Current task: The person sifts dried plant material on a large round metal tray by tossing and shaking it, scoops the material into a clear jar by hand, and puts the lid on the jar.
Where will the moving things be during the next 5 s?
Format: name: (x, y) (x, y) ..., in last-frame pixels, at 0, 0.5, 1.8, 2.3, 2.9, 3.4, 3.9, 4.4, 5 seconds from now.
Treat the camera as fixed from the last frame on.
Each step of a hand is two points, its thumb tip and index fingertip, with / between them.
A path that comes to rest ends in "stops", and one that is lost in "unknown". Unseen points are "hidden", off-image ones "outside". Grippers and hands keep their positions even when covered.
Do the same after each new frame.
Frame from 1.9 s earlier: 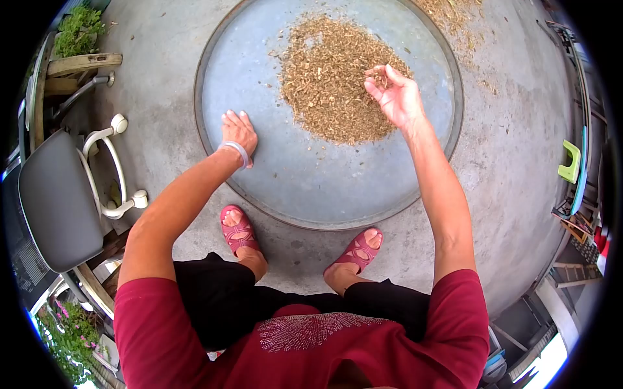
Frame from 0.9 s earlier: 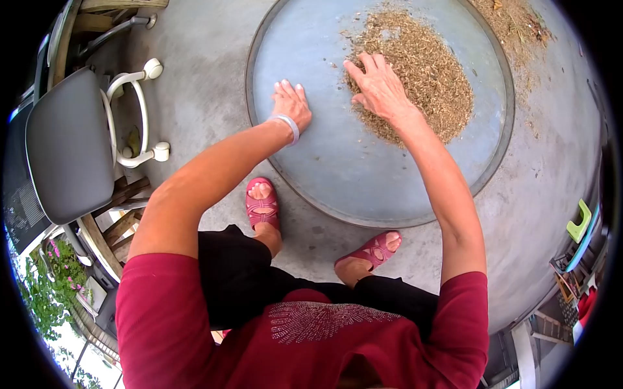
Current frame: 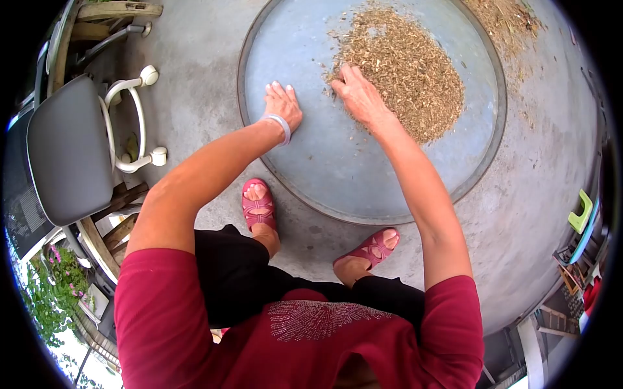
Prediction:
pile of dried plant material: (401, 74) (401, 74) (401, 74) (401, 74) (401, 74) (401, 74) (401, 74) (401, 74) (386, 61)
right hand: (344, 92)/(338, 85) (385, 75)/(384, 71) (424, 110)/(415, 85) (428, 111)/(433, 92) (453, 89)/(451, 84) (437, 77)/(439, 72) (459, 78)/(458, 79) (429, 96)/(455, 76) (422, 54)/(440, 39)

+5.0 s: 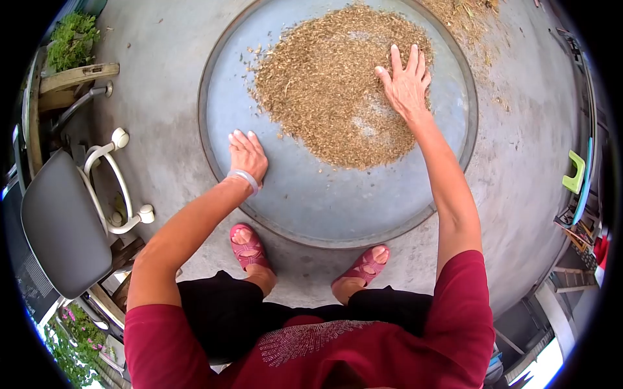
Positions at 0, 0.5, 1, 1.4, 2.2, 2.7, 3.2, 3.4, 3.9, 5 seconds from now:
large round metal tray: (338, 113) (338, 113) (338, 113) (338, 113) (338, 113) (338, 113) (338, 112) (337, 115) (323, 145) (449, 169)
pile of dried plant material: (341, 85) (346, 86) (350, 96) (350, 96) (350, 96) (350, 96) (350, 85) (349, 85) (352, 98) hidden
left hand: (255, 181)/(250, 134) (256, 186)/(249, 133) (257, 188)/(248, 135) (257, 186)/(252, 147) (268, 168)/(260, 144) (210, 143)/(190, 128) (215, 144)/(206, 155) (211, 144)/(202, 153) (177, 141)/(180, 154) unknown
right hand: (377, 70)/(393, 48) (353, 88)/(367, 63) (427, 134)/(435, 116) (400, 150)/(414, 122) (394, 124)/(385, 107) (450, 151)/(455, 141) (455, 165)/(457, 180) (455, 166)/(456, 179) (459, 172)/(456, 177) (546, 302)/(531, 302)

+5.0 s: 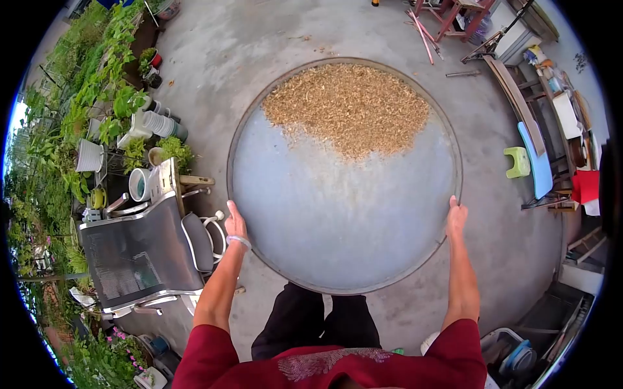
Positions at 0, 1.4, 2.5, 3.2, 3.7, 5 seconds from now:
large round metal tray: (345, 175) (351, 181) (369, 188) (443, 156) (448, 138) (464, 139)
pile of dried plant material: (347, 108) (356, 149) (365, 149) (438, 113) (417, 104) (443, 106)
left hand: (231, 202)/(244, 217) (248, 224)/(263, 240) (269, 238)/(285, 250) (361, 193)/(370, 209) (358, 152)/(364, 175) (426, 188)/(430, 204)
right hand: (454, 195)/(451, 206) (443, 156)/(446, 165) (456, 151)/(461, 165) (520, 130)/(520, 140) (527, 121)/(527, 131) (510, 101)/(514, 106)

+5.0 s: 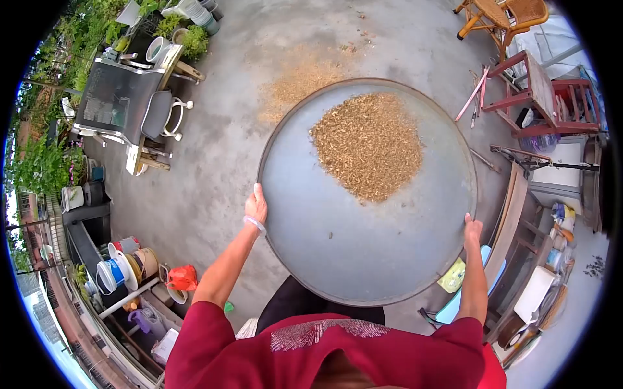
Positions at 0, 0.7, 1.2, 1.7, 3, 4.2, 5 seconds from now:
large round metal tray: (368, 192) (343, 169) (345, 166) (337, 128) (340, 75) (351, 163) (345, 161)
pile of dried plant material: (368, 145) (347, 106) (337, 121) (342, 93) (356, 74) (338, 148) (330, 100)
left hand: (256, 184)/(263, 202) (231, 191)/(240, 209) (239, 182)/(245, 198) (219, 179)/(230, 195) (184, 127)/(196, 145) (237, 163)/(244, 181) (223, 177)/(235, 196)
right hand: (466, 214)/(469, 222) (454, 179)/(454, 190) (445, 164)/(445, 176) (456, 152)/(455, 164) (467, 166)/(459, 175) (455, 191)/(454, 201) (461, 175)/(460, 186)

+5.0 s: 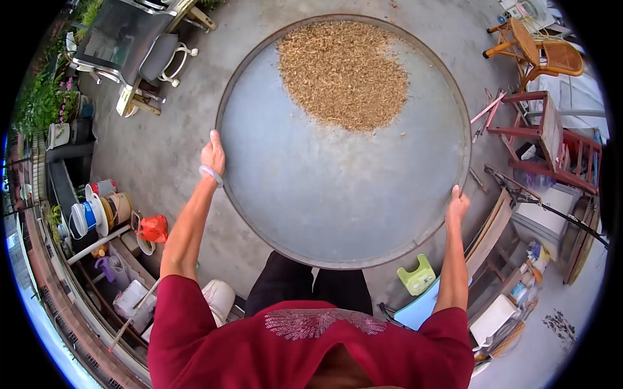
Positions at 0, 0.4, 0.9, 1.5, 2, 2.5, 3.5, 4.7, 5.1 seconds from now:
large round metal tray: (343, 141) (342, 150) (342, 151) (351, 158) (348, 182) (357, 177) (386, 183) (397, 177) (391, 167)
pile of dried plant material: (343, 75) (338, 128) (288, 132) (350, 133) (343, 118) (356, 100) (405, 93) (418, 94) (424, 88)
left hand: (211, 131)/(220, 154) (212, 147)/(218, 168) (210, 159)/(220, 176) (215, 141)/(222, 165) (225, 152)/(223, 167) (217, 142)/(217, 159) (244, 128)/(240, 151) (273, 119)/(269, 143) (266, 112)/(266, 134)
right hand: (456, 187)/(451, 197) (454, 194)/(450, 205) (454, 176)/(451, 190) (456, 181)/(453, 196) (456, 188)/(455, 199) (454, 194)/(453, 204) (466, 210)/(464, 218) (478, 210)/(476, 218) (467, 233)/(463, 239)

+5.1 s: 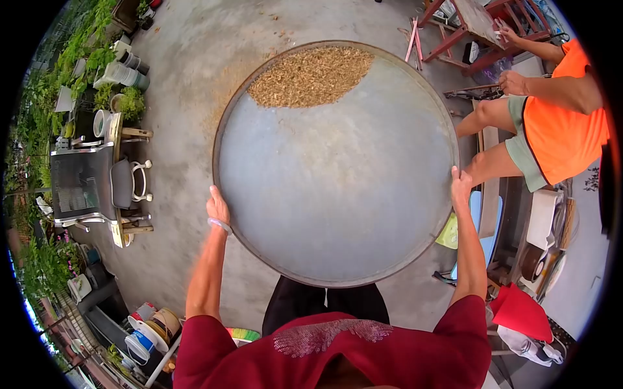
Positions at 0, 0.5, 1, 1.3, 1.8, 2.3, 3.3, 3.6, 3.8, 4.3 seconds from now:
large round metal tray: (336, 163) (330, 168) (357, 163) (360, 156) (346, 161) (344, 169) (344, 158) stops
pile of dried plant material: (310, 78) (317, 116) (334, 111) (351, 134) (333, 168) (323, 169) (322, 176) stops
left hand: (211, 187)/(224, 203) (209, 189)/(217, 207) (250, 168)/(255, 189) (256, 171)/(261, 191) (249, 187)/(257, 205) (258, 183)/(262, 196) (267, 191)/(264, 201) (269, 194)/(263, 201) (323, 182)/(315, 169) (387, 190)/(376, 160)
right hand: (454, 167)/(456, 174) (447, 172)/(447, 179) (469, 164)/(469, 173) (471, 170)/(474, 169) (458, 154)/(458, 160) (441, 151)/(442, 156) (424, 181)/(405, 172) (420, 157)/(412, 143) (428, 150)/(432, 145) (400, 153)/(398, 160)

